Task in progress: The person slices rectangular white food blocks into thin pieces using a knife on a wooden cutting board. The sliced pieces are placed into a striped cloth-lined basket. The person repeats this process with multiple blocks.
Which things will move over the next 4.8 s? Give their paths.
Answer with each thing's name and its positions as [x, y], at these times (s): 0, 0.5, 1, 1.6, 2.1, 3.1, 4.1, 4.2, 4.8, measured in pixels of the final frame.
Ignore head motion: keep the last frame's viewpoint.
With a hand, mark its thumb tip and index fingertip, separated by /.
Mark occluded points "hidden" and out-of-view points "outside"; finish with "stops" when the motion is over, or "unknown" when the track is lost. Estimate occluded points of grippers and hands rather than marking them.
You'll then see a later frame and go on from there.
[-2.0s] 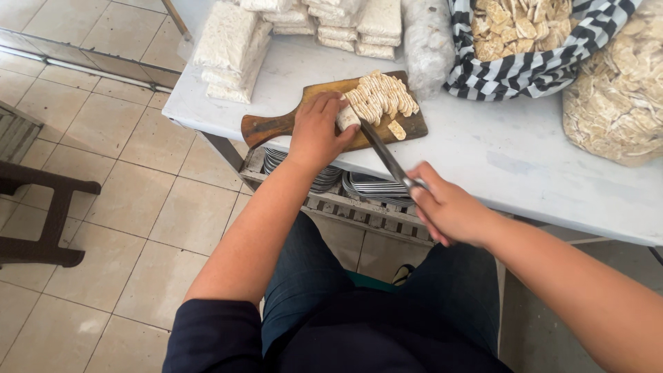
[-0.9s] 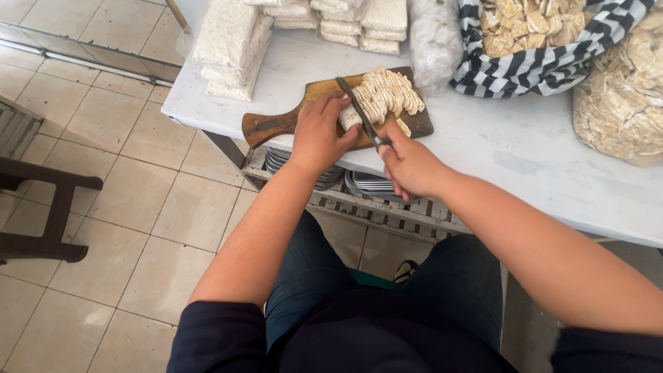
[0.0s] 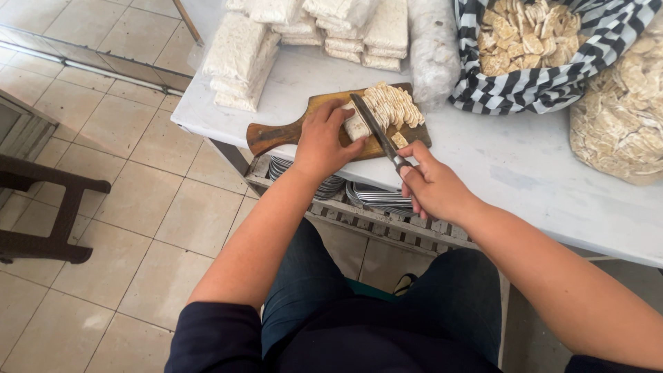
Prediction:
knife with wooden handle: [390, 151] [390, 156] [400, 172] [393, 158] [387, 147] [404, 164] [405, 180] [414, 185] [386, 156]
right hand: [403, 172]/[398, 158] [406, 178]/[399, 165] [417, 192]/[410, 184] [410, 179]/[403, 167] [402, 169]/[395, 156] [419, 186]/[413, 174] [421, 199]/[416, 192] [432, 202]/[424, 196] [402, 175]/[395, 164]

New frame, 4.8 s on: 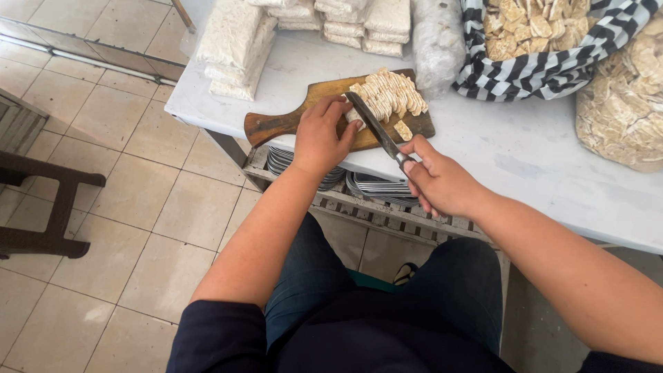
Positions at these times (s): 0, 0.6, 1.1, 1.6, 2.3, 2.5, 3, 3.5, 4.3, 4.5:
knife with wooden handle: [390, 147] [409, 174] [390, 149] [373, 135] [391, 152] [390, 150] [380, 144] [405, 157] [372, 135] [397, 169]
right hand: [406, 167]/[399, 155] [429, 192]/[423, 185] [407, 169]/[399, 155] [386, 153]/[381, 145] [408, 171]/[402, 160] [407, 172]/[401, 159] [393, 160]/[387, 151] [425, 180]/[416, 170] [384, 152]/[379, 144] [412, 186]/[409, 180]

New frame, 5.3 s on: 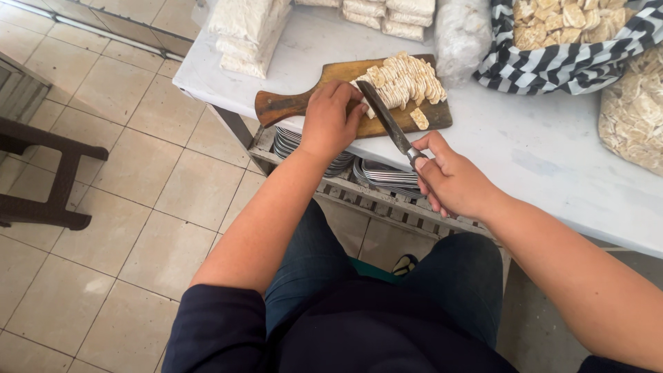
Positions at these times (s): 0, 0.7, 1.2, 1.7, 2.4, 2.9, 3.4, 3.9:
knife with wooden handle: [402, 142] [388, 133] [426, 159] [404, 153] [441, 172] [451, 163] [462, 165] [548, 121]
wooden cutting board: [365, 98] [365, 98] [365, 98] [365, 98] [365, 98] [362, 101] [364, 105] [414, 68]
pile of thin tempeh slices: [403, 82] [403, 82] [403, 82] [403, 82] [403, 82] [403, 82] [394, 87] [467, 44]
left hand: [362, 107]/[357, 99] [360, 106]/[355, 102] [360, 105]/[354, 103] [358, 106]/[354, 104] [352, 95]/[356, 92] [310, 136]/[297, 89] [309, 130]/[289, 104] [351, 98]/[317, 67]
right hand: [417, 163]/[412, 152] [402, 153]/[396, 144] [446, 181]/[438, 173] [418, 173]/[413, 163] [464, 188]/[454, 180] [479, 175]/[460, 171] [487, 183]/[469, 170] [577, 157]/[558, 134]

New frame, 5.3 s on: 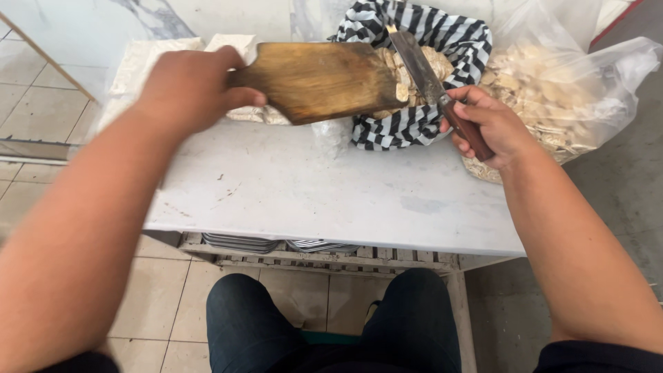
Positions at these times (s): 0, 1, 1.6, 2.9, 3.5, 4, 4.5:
knife with wooden handle: [437, 95] [444, 123] [446, 148] [477, 161] [467, 174] stops
wooden cutting board: [311, 81] [279, 207] [271, 203] [357, 128] stops
pile of thin tempeh slices: [406, 75] [408, 77] [408, 77] [426, 69] [423, 69] [427, 71] [430, 76]
left hand: [264, 104]/[233, 73] [226, 230]/[215, 199] [224, 213]/[221, 181] [417, 61]/[414, 43] [403, 61]/[401, 39] [410, 99]/[412, 72] [428, 70]/[423, 52]
right hand: [459, 104]/[448, 96] [465, 133]/[453, 128] [450, 170]/[446, 146] [478, 196]/[484, 167] [465, 206]/[472, 178] stops

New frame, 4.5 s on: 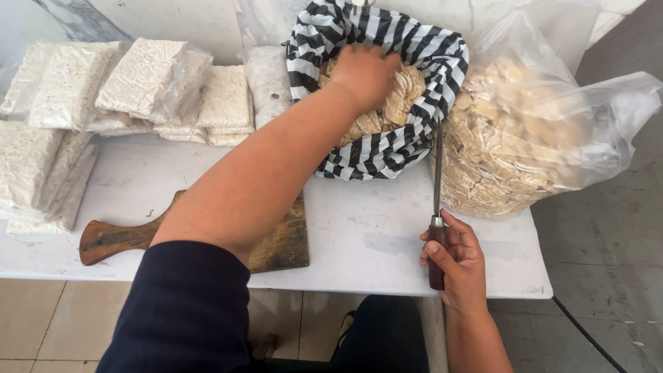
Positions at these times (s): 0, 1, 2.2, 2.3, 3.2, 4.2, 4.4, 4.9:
knife with wooden handle: [437, 205] [437, 206] [441, 205] [441, 204] [390, 244] [288, 244] [288, 248] [245, 306]
white rectangular tempeh block: [21, 164] [21, 164] [21, 164] [21, 164] [21, 164] [44, 170] [15, 188] [173, 247]
left hand: [396, 86]/[392, 63] [367, 171]/[370, 150] [405, 121]/[403, 96] [392, 148]/[398, 104] [105, 153]/[22, 125] [57, 203]/[28, 170] outside [154, 251]/[160, 234]
right hand: [429, 244]/[439, 213] [429, 245]/[440, 215] [432, 245]/[445, 214] [431, 244]/[445, 213] [397, 289]/[399, 249] [303, 271]/[301, 254] [305, 279]/[301, 260] [271, 337]/[269, 322]

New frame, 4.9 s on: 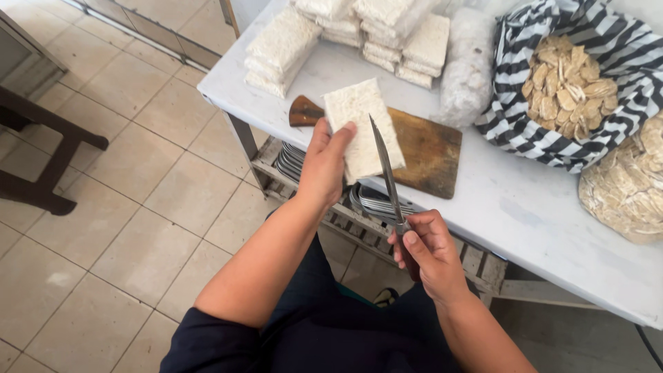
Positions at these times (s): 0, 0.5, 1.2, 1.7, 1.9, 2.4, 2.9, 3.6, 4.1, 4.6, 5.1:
knife with wooden handle: [395, 202] [397, 207] [397, 210] [392, 215] [396, 223] [393, 206] [395, 221] [395, 203] [397, 212] [398, 211] [394, 190]
white rectangular tempeh block: [364, 130] [375, 134] [377, 137] [369, 134] [368, 129] [385, 153] [373, 138] [393, 165] [391, 163] [384, 160] [396, 179]
left hand: [349, 126]/[352, 118] [363, 132]/[361, 119] [362, 135]/[363, 120] [343, 117]/[353, 109] [341, 113]/[346, 109] [365, 136]/[370, 136] [349, 119]/[340, 99] [365, 129]/[366, 120] [370, 126]/[376, 126] [362, 124]/[371, 124] [373, 145]/[384, 140]
right hand: [411, 234]/[407, 224] [410, 240]/[409, 229] [409, 245]/[408, 232] [406, 251]/[404, 240] [408, 255]/[407, 245] [402, 238]/[405, 206] [405, 250]/[408, 217] [406, 236]/[408, 204] [413, 248]/[416, 213] [412, 246]/[415, 214] [407, 221]/[404, 201]

